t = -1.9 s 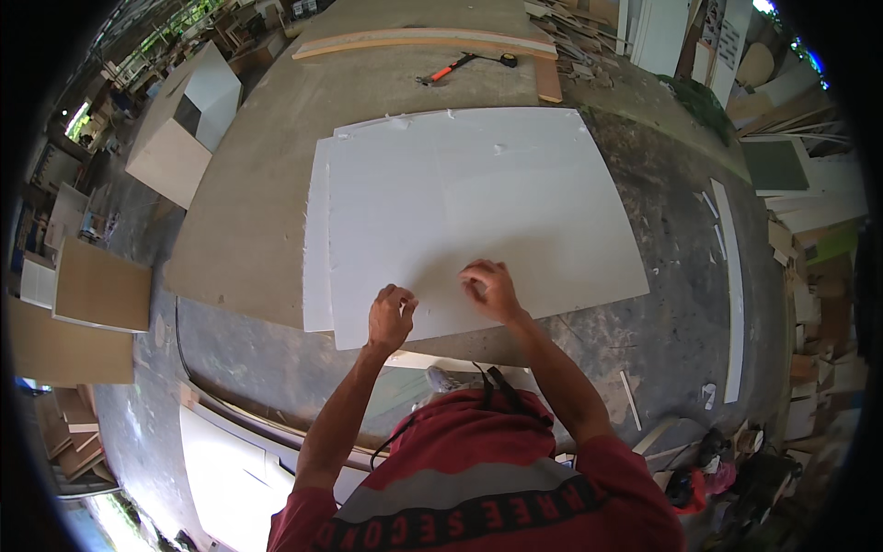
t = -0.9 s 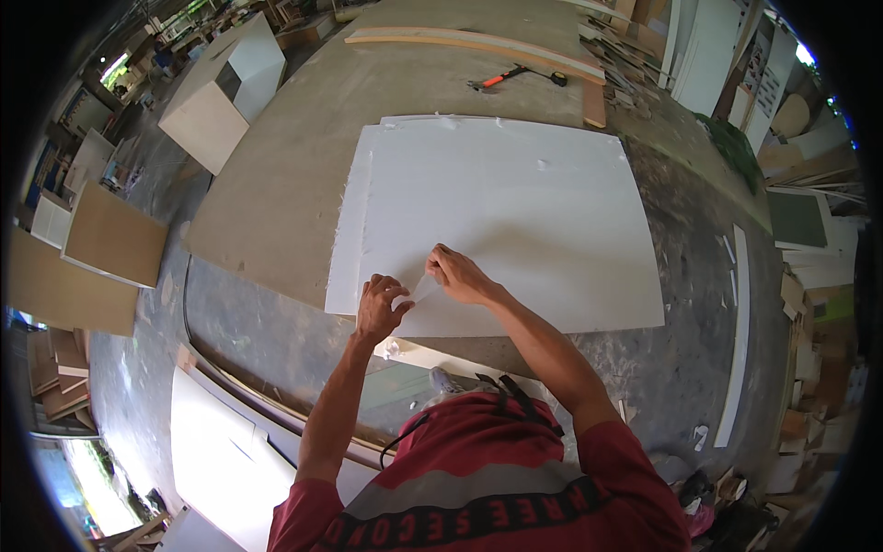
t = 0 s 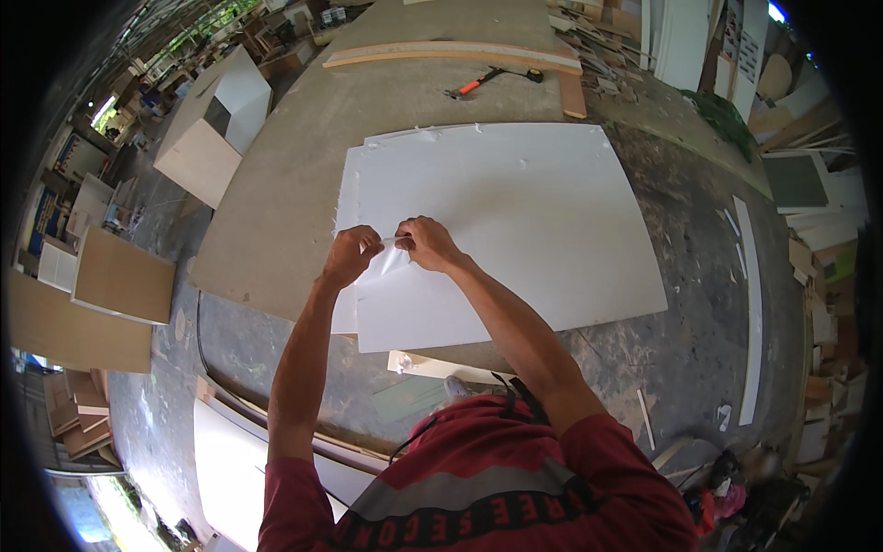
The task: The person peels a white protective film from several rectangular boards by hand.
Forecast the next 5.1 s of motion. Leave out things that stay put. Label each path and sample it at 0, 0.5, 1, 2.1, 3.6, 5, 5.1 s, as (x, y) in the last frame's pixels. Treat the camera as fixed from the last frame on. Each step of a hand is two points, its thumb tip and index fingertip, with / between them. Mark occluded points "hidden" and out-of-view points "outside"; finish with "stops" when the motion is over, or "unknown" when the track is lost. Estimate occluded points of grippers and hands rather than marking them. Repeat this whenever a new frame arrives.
white protective film sheet: (390, 257) (365, 227) (381, 158) (448, 252) hidden hidden hidden
left hand: (381, 251)/(377, 242) (339, 241)/(336, 235) (355, 293)/(347, 284) (306, 350)/(306, 345) (360, 297)/(358, 298) stops
right hand: (401, 244)/(400, 244) (385, 201)/(385, 200) (418, 137)/(426, 134) (481, 262)/(478, 262) (447, 294)/(455, 299) (447, 296)/(446, 295) (447, 299)/(448, 291)

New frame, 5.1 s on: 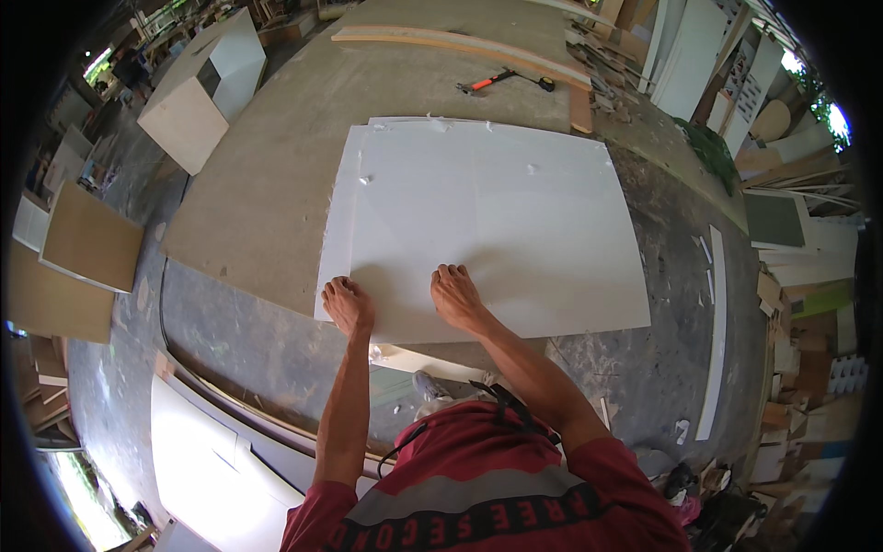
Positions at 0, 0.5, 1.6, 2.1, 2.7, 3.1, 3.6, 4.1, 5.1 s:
crumpled white protective film: hidden (436, 271) (432, 159) (482, 87) (436, 258) (391, 238) (395, 243) (401, 242) (393, 243)
white protective film piece: hidden hidden (377, 180) (377, 180) (377, 180) (381, 181) (386, 166) (429, 124) (388, 152)
left hand: (350, 283)/(348, 283) (350, 282)/(347, 283) (370, 274)/(351, 282) (367, 275)/(348, 278) (427, 276)/(423, 263) (399, 265)/(383, 253) (403, 274)/(384, 258) (405, 274)/(384, 257) (408, 270)/(374, 250)
right hand: (441, 294)/(443, 286) (446, 262)/(450, 258) (472, 120)/(473, 111) (526, 59)/(532, 57) (429, 263)/(430, 264) (403, 196)/(407, 189) (401, 165)/(405, 165) (454, 96)/(458, 99) (385, 162)/(393, 142)

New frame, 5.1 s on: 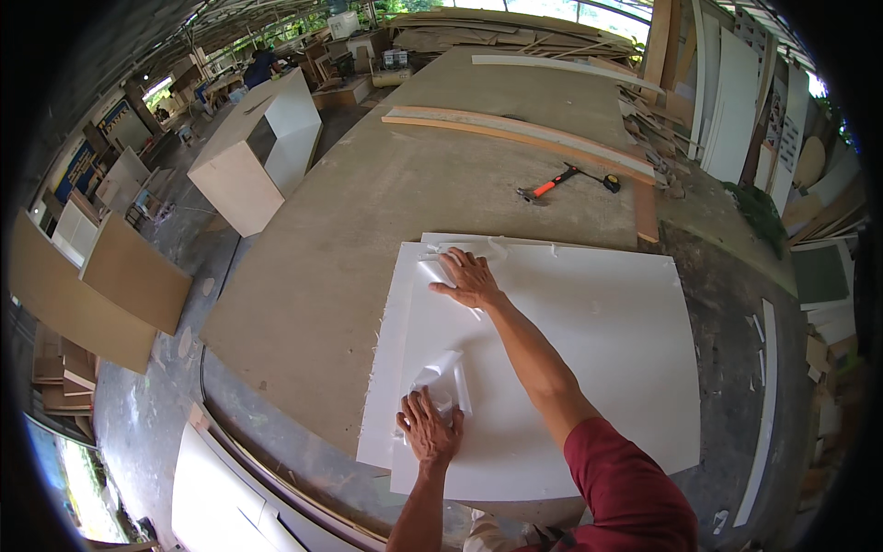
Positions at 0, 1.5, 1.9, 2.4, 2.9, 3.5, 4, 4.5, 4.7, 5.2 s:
crumpled white protective film: (441, 382) (454, 403) (451, 403) (451, 405) (446, 397) (452, 396) (452, 396) (455, 426) stops
curled white film strip: (476, 305) (476, 305) (476, 305) (476, 305) (476, 305) (476, 305) (479, 297) (472, 320) (497, 281) (496, 281)
left hand: (456, 411)/(421, 389) (447, 416)/(435, 402) (443, 420)/(433, 403) (443, 418)/(431, 403) (448, 412)/(425, 395) (447, 422)/(437, 403) (445, 419)/(428, 398) (446, 417)/(441, 408) stops
right hand: (436, 285)/(445, 260) (488, 289)/(491, 287) (506, 253)/(510, 244) (513, 254)/(516, 244) (443, 377)/(441, 372) (524, 283)/(528, 277) (479, 316)/(480, 314) (485, 304)/(486, 304) (515, 271)/(522, 266) (513, 271)/(524, 263)

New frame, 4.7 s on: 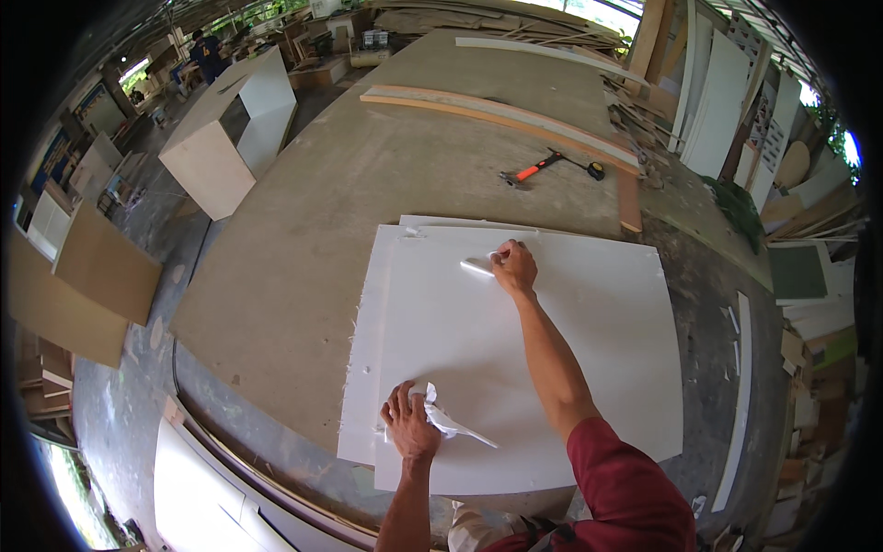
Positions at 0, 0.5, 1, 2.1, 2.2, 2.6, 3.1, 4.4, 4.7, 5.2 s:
crumpled white protective film: (439, 417) (440, 418) (440, 418) (420, 406) (413, 413) (425, 403) (427, 402) (422, 425) (394, 418) (311, 495)
left hand: (428, 409)/(423, 399) (430, 410)/(424, 399) (428, 410)/(422, 401) (429, 406)/(400, 386) (428, 412)/(414, 394) (427, 411)/(416, 397) (428, 414)/(418, 398) (426, 402)/(398, 385) (402, 401)/(401, 400) (293, 491)/(304, 489)
right hand: (496, 257)/(503, 251) (494, 256)/(505, 249) (497, 252)/(506, 247) (421, 382)/(418, 387) (422, 361)/(418, 366) (414, 257)/(426, 242) (418, 257)/(424, 247) (407, 394)/(408, 397) (441, 361)/(435, 358) (354, 434)/(345, 424)

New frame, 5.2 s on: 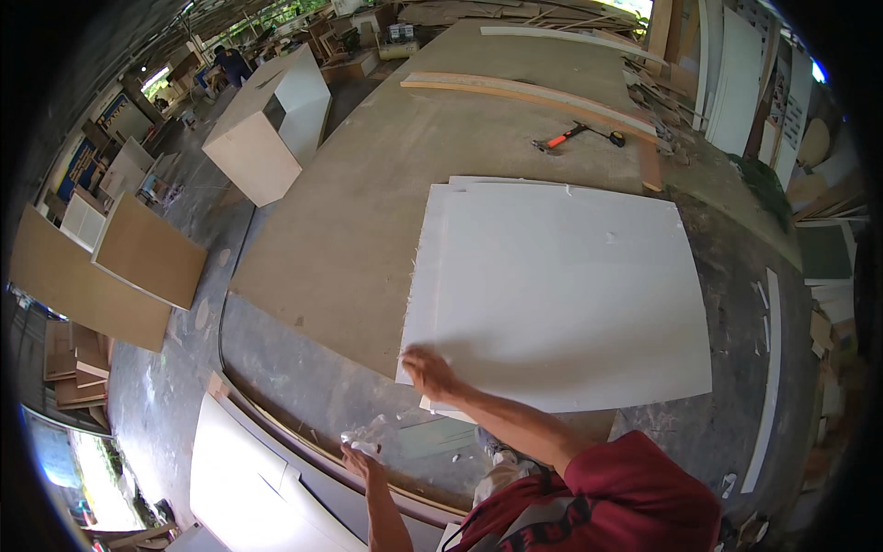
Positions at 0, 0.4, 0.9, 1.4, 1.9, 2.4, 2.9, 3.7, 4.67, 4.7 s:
crumpled white protective film: (362, 440) (387, 452) (610, 406) (725, 425) (739, 480) (766, 347) (754, 352) hidden (674, 134) (674, 134)
left hand: (344, 436)/(354, 435) (377, 437)/(391, 422) (589, 409)/(599, 396) (710, 403)/(704, 392) (547, 364)/(509, 353) (714, 347)/(712, 325) (667, 308)/(643, 293) (672, 244)/(668, 233) (667, 232)/(666, 228) (666, 230)/(665, 226)
right hand: (410, 369)/(403, 360) (394, 457)/(386, 445) (622, 413)/(627, 389) (733, 417)/(734, 403) (751, 462)/(746, 464) (770, 333)/(765, 334) (754, 335)/(750, 340) (715, 224)/(714, 236) (690, 146)/(688, 146) (686, 145)/(683, 145)

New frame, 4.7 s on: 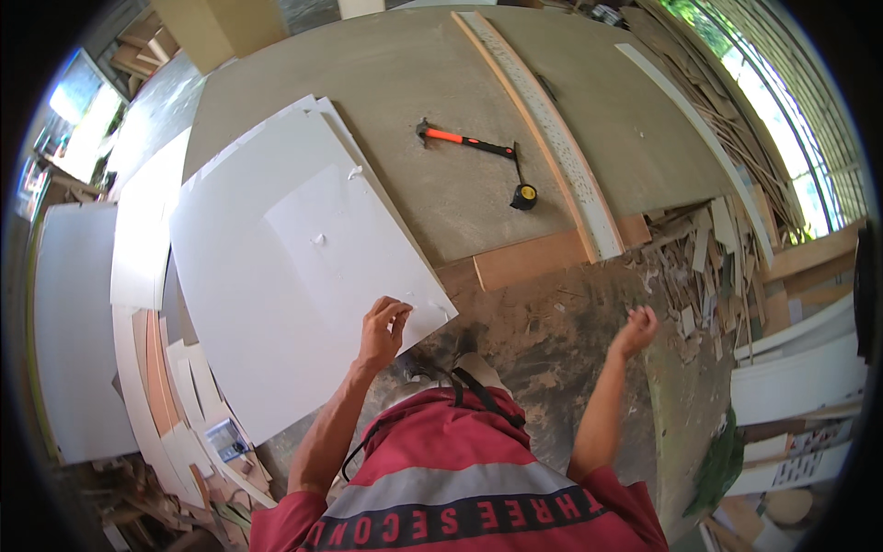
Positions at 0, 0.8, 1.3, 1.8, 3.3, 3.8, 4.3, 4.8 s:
small white film scrap: hidden hidden (424, 309) (450, 314) (413, 305) (418, 296) (429, 295) (454, 283)
left hand: (405, 312)/(411, 309) (333, 422)/(327, 416) (424, 326)/(422, 307) (413, 327)/(412, 319) (405, 302)/(412, 295) (408, 321)/(408, 305) (419, 290)/(425, 285) (414, 310)/(413, 294)
right hand: (639, 314)/(640, 311) (433, 312)/(439, 313) (423, 313)/(428, 316) (446, 317)/(455, 319) (428, 323)/(419, 319) (421, 302)/(423, 300) (423, 299)/(425, 290) (447, 284)/(454, 281)

